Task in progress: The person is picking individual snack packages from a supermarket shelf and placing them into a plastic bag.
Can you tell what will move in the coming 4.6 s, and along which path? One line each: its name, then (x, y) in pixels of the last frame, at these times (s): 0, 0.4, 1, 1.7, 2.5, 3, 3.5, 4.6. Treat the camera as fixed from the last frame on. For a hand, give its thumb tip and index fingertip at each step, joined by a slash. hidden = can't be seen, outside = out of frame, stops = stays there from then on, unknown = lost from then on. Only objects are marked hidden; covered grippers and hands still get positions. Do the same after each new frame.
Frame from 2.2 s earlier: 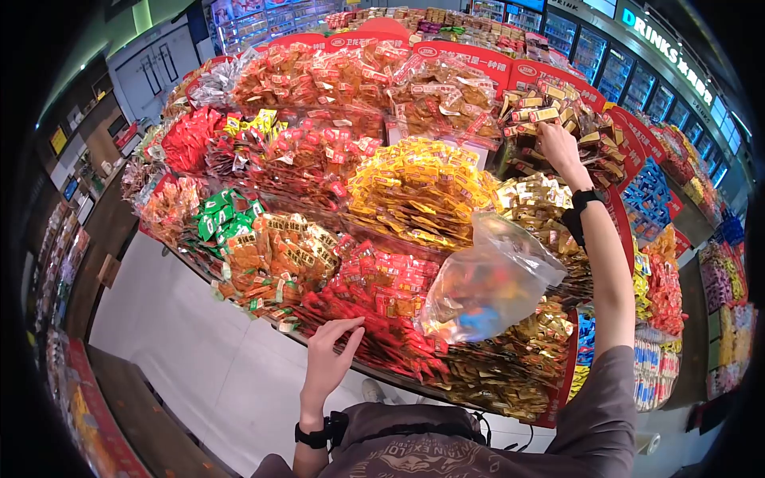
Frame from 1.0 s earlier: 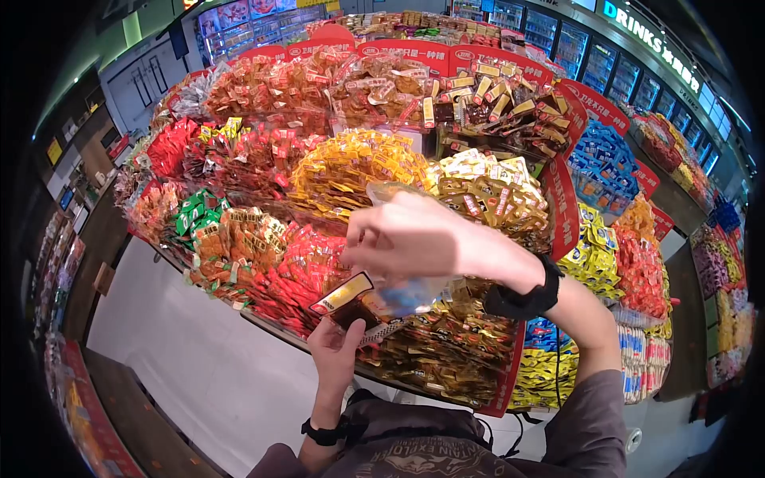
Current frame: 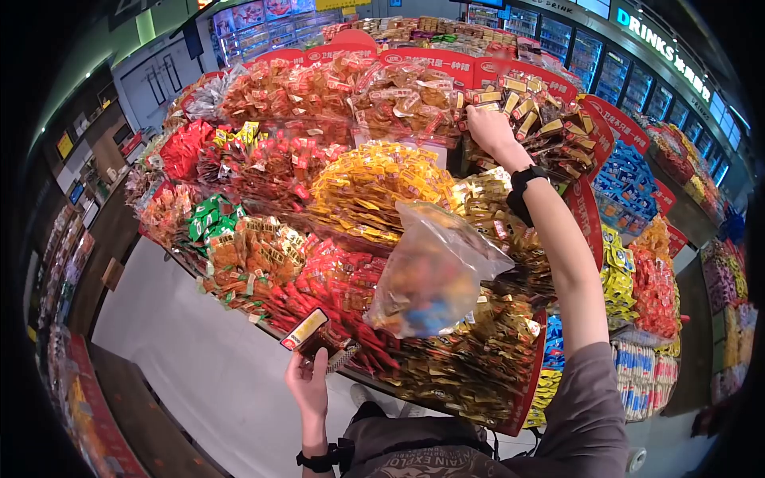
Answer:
dark brown snack packet with cream label: (318, 339) (331, 339) (360, 321) (364, 315) (329, 292) (290, 285) (300, 273) (301, 275)
dark brown snack packet with cream label: (478, 116) (501, 92) (467, 165) (410, 307) (362, 296) (318, 288) (322, 275) (339, 276)
left hand: (322, 348)/(316, 337) (334, 349)/(331, 337) (363, 329)/(364, 319) (366, 334)/(381, 320) (352, 317)/(360, 307) (313, 308)/(324, 300) (334, 308)/(310, 268) (329, 303)/(324, 284)
right hand: (471, 118)/(472, 109) (505, 91)/(514, 93) (479, 168)/(475, 138) (423, 317)/(435, 281) (383, 313)/(394, 297) (337, 305)/(344, 288) (318, 310)/(325, 268) (358, 280)/(374, 252)

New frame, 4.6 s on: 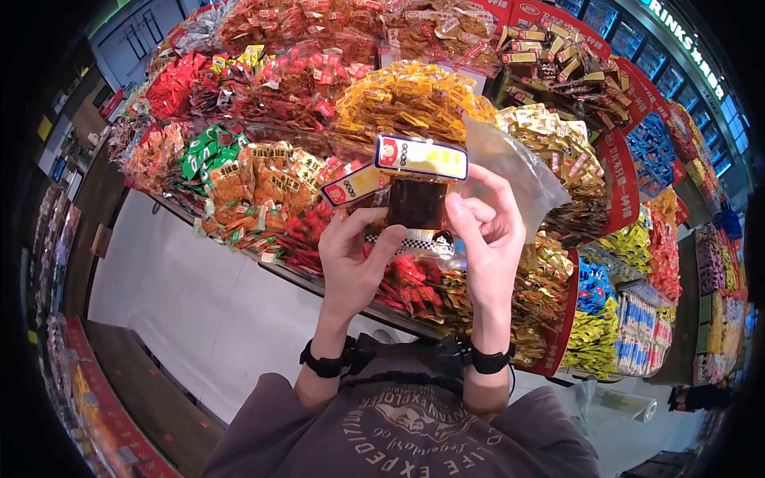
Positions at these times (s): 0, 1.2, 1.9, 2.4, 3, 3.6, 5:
dark brown snack packet with cream label: (361, 195) (380, 198) (430, 220) (455, 222) (427, 210) (419, 211) (411, 207)
dark brown snack packet with cream label: (418, 195) (439, 207) hidden hidden hidden hidden hidden
left hand: (400, 229)/(391, 206) (410, 227)/(408, 216) (436, 230)/(442, 226) (455, 244)/(459, 228) (411, 253)/(389, 206) (399, 262)/(377, 213) (403, 268)/(392, 207)
right hand: (452, 198)/(465, 167) (443, 222)/(463, 201) (546, 147)/(545, 138) (499, 220)/(501, 204) (456, 212)/(455, 209) (456, 214)/(456, 198) (396, 246)/(405, 201)

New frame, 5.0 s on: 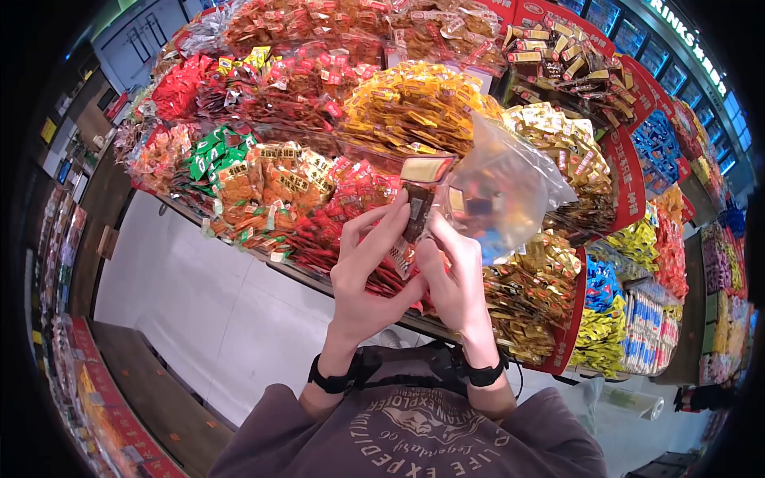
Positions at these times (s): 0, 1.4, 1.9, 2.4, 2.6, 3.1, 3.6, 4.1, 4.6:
dark brown snack packet with cream label: (421, 203) (422, 215) (427, 219) (506, 229) (542, 215) hidden hidden hidden hidden
clear plastic bag of snacks: (502, 194) (502, 194) (502, 194) (502, 194) (502, 194) (495, 191) (484, 201) (513, 181) (534, 174)
left hand: (413, 264)/(402, 203) (414, 277)/(382, 218) (403, 234)/(401, 209) (461, 217)/(457, 196) (469, 228)/(475, 213) (446, 190)/(456, 191) (468, 140)/(464, 149) (469, 95)/(473, 100) (455, 76)/(454, 73)
right hand: (407, 241)/(415, 196) (448, 226)/(441, 197) (448, 246)/(451, 222) (505, 237)/(524, 195) (534, 227)/(547, 210) (567, 147)/(561, 139) (542, 182)/(550, 185) (583, 150)/(585, 151) (604, 144)/(603, 139)

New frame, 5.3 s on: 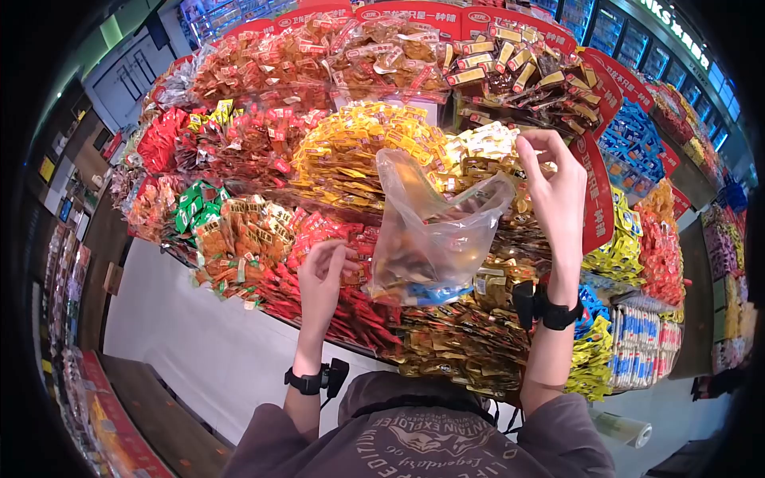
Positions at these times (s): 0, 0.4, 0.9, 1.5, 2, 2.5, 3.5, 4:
yellow dried tofu packet: hidden (425, 138) (398, 126) (325, 216) (317, 275) (298, 277) (309, 276) (311, 279)
left hand: (338, 241)/(340, 230) (351, 289)/(356, 286) (317, 301)/(323, 297) (315, 267)/(337, 262) (312, 298)/(314, 294) (299, 301)/(286, 287) (288, 306)/(285, 289) (291, 309)/(288, 293)
right hand: (524, 145)/(528, 145) (425, 131)/(426, 123) (412, 117)/(418, 117) (351, 150)/(360, 154) (334, 249)/(342, 227) (301, 294)/(307, 268) (321, 291)/(323, 267) (325, 293)/(325, 269)

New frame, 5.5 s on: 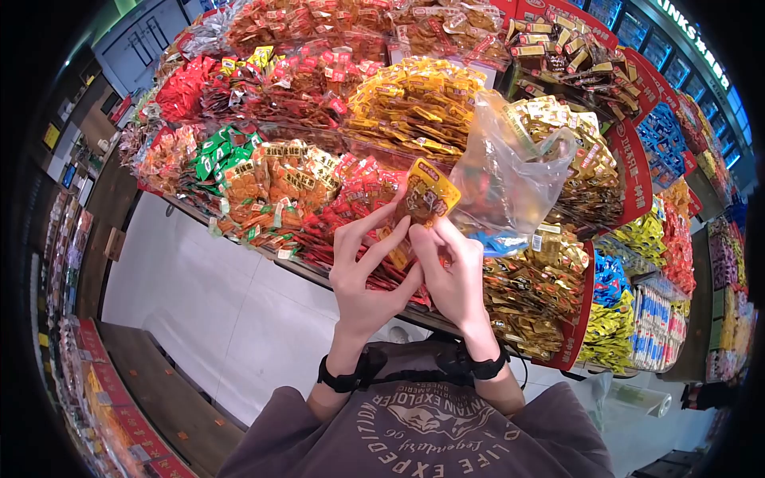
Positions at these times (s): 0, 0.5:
right hand: (411, 233)/(419, 238) (441, 220)/(434, 226)

